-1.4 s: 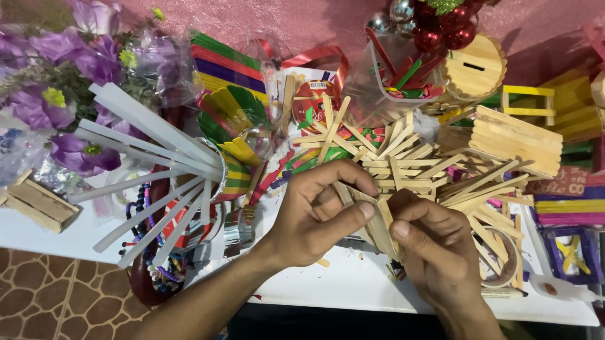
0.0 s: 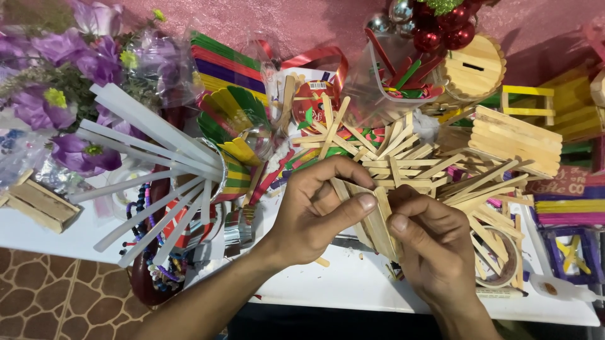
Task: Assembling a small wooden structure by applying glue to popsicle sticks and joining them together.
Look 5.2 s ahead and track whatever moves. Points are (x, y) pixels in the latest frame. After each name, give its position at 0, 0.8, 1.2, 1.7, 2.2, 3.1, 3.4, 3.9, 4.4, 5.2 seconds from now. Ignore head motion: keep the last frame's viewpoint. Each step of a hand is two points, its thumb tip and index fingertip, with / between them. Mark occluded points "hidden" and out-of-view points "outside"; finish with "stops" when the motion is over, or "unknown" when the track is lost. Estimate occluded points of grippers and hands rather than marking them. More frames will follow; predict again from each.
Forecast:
wooden popsicle-stick panel with end braces: (365, 219) (363, 218) (357, 208) (351, 199) (349, 198) (348, 196) stops
plain wooden popsicle stick: (389, 222) (385, 218) (380, 209) (372, 197) (373, 194) (371, 189) (368, 190) stops
left hand: (373, 200)/(368, 191) (377, 198)/(366, 189) (364, 182)/(354, 177) (350, 167)/(342, 167) (347, 166)/(339, 166) (338, 160)/(331, 157) (341, 159)/(330, 160) (339, 159)/(326, 166) stops
right hand: (395, 222)/(392, 229) (390, 220)/(391, 229) (400, 225)/(390, 206) (401, 234)/(399, 224) (402, 232)/(403, 220) (396, 228)/(402, 218) (394, 228)/(398, 217) (393, 236)/(400, 213) (394, 228)/(401, 215) (394, 226)/(398, 215)

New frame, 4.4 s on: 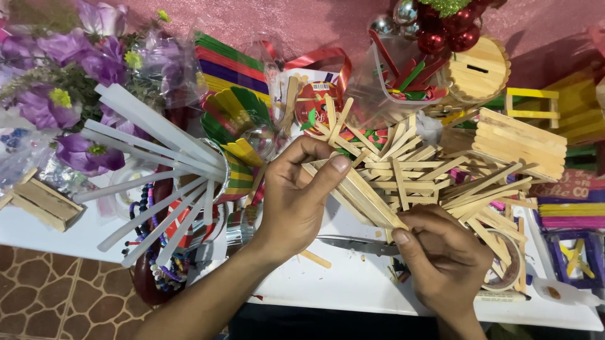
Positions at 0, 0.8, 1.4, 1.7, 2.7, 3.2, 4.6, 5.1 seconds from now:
wooden popsicle-stick panel with end braces: (348, 196) (348, 196) (348, 197) (344, 193) (356, 215) stops
plain wooden popsicle stick: (371, 193) (369, 192) (369, 193) (365, 190) (412, 198) (403, 228) (406, 243) (398, 216)
black-handled scissors: (389, 249) (389, 249) (389, 249) (389, 249) (389, 249) (389, 249) hidden (411, 253)
left hand: (343, 160)/(330, 168) (344, 162)/(329, 167) (342, 163)/(328, 171) (336, 161)/(321, 166) (393, 218)/(354, 128) (401, 228)/(399, 228) (404, 246)/(394, 248) (389, 224)/(389, 237)
right hand: (397, 230)/(403, 217) (397, 228)/(400, 217) (398, 231)/(404, 214) (406, 236)/(404, 218) (440, 220)/(440, 221) (406, 233)/(408, 235) (416, 251)/(414, 243) (432, 279)/(430, 239)

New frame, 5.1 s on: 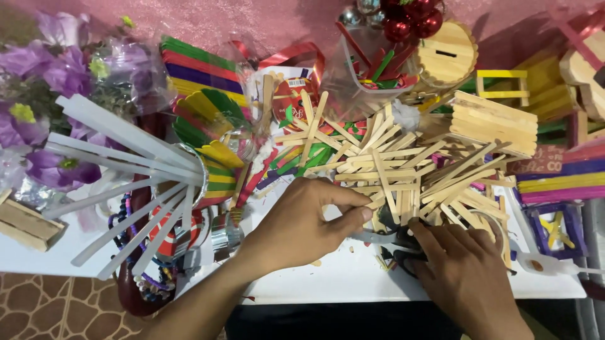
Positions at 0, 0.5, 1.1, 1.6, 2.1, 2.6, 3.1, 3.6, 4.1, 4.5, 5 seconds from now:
plain wooden popsicle stick: (374, 203) (392, 174) (407, 202) (407, 207) (407, 206) (399, 209) (372, 197) (345, 186) (370, 205) (375, 204) (410, 191)
black-handled scissors: (397, 240) (468, 248) (419, 234) (418, 236) (417, 237) (412, 243) (477, 235) (445, 239) (443, 234) (430, 223) (427, 220)
left hand: (366, 212)/(367, 225) (387, 179)/(385, 187) (403, 207)/(401, 214) (401, 209)/(400, 219) (398, 207)/(398, 220) (394, 212)/(394, 220) (347, 158)/(351, 157) (346, 162)/(347, 164) (373, 182)/(368, 186) (380, 187)/(377, 190) (362, 176)/(337, 149)
right hand: (419, 263)/(413, 224) (453, 290)/(464, 241) (417, 282)/(413, 256) (423, 290)/(407, 246) (417, 281)/(411, 247) (394, 285)/(410, 263) (485, 279)/(496, 230) (480, 274)/(477, 227) (477, 261)/(471, 226) (470, 244)/(470, 230) (415, 191)/(412, 194)

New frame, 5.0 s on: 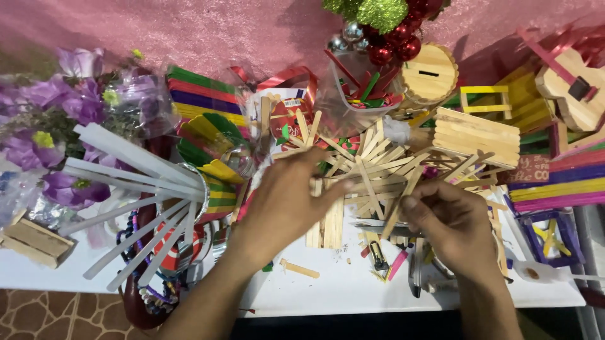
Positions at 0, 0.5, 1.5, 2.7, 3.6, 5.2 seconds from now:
wooden popsicle-stick panel with end braces: (326, 217) (335, 211) (356, 212) (361, 210) (353, 202) (341, 194)
plain wooden popsicle stick: (402, 202) (414, 191) (364, 215) (364, 214) (353, 200) (320, 192)
left hand: (354, 189)/(332, 164) (339, 218)/(319, 161) (345, 193)/(365, 159) (372, 201)/(364, 154) (355, 180)/(362, 147) (323, 165)/(373, 148)
right hand: (406, 202)/(403, 205) (416, 196)/(416, 194) (367, 223)/(373, 213) (372, 225)/(379, 219) (475, 257)/(465, 239) unknown

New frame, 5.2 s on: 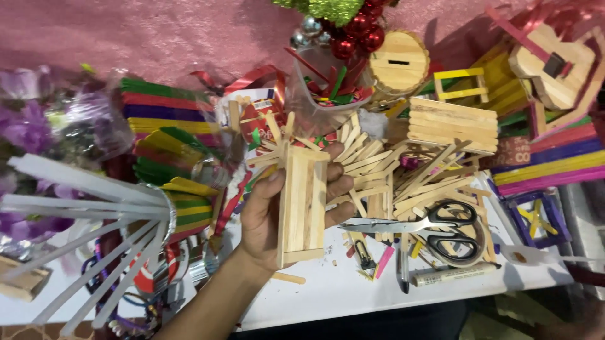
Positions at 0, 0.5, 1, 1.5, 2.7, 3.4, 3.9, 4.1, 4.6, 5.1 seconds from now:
wooden popsicle-stick panel with end braces: (304, 205) (309, 218) (306, 204) (318, 203) (317, 216) (316, 218) (314, 217) (313, 216) stops
plain wooden popsicle stick: (284, 204) (284, 218) (285, 203) (298, 200) (292, 213) (291, 217) (288, 215) stops
white glue bottle with long nozzle: (529, 256) (529, 256) (529, 256) (529, 256) (418, 202) (407, 218) (400, 248) (397, 261) (394, 301) (393, 323)
left hand: (282, 176)/(338, 151) (283, 189)/(353, 164) (283, 175)/(335, 162) (297, 169)/(347, 152) (290, 179)/(360, 171) (291, 182)/(359, 162) (287, 181)/(358, 158) (286, 180)/(357, 160) (281, 179)/(354, 157) (281, 176)/(356, 159)

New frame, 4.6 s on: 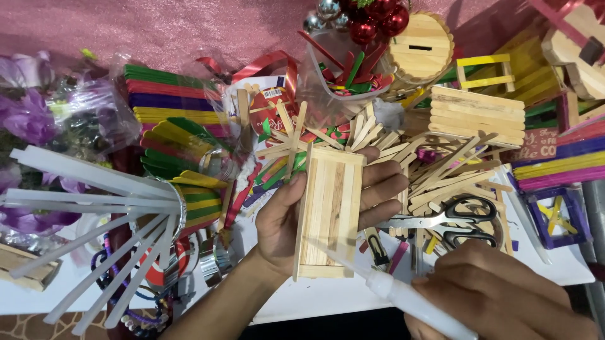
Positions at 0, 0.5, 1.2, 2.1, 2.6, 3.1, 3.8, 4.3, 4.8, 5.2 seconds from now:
wooden popsicle-stick panel with end braces: (331, 212) (331, 212) (334, 215) (335, 214) (336, 215) (337, 218) (344, 229) (347, 238) (351, 244) (350, 246)
plain wooden popsicle stick: (303, 211) (303, 211) (308, 214) (310, 214) (311, 214) (310, 218) (317, 230) (321, 238) (325, 246) (324, 248)
white glue bottle with long nozzle: (422, 308) (413, 327) (429, 324) (454, 310) (449, 310) (448, 293) (462, 259) (477, 242) (491, 225) (497, 212)
left hand: (301, 178)/(375, 152) (300, 175)/(378, 155) (304, 178)/(378, 157) (308, 179)/(380, 163) (309, 178)/(384, 160) (311, 184)/(383, 164) (319, 193)/(397, 175) (326, 202)/(398, 179) (330, 213)/(403, 192) (330, 214)/(417, 201)
right hand: (402, 297)/(404, 283) outside/(417, 308) outside/(423, 303) (432, 316)/(433, 281) (423, 312)/(424, 284) (431, 304)/(423, 272) (452, 278)/(444, 239) (471, 264)/(457, 226) (477, 240)/(463, 212) (483, 221)/(478, 192)

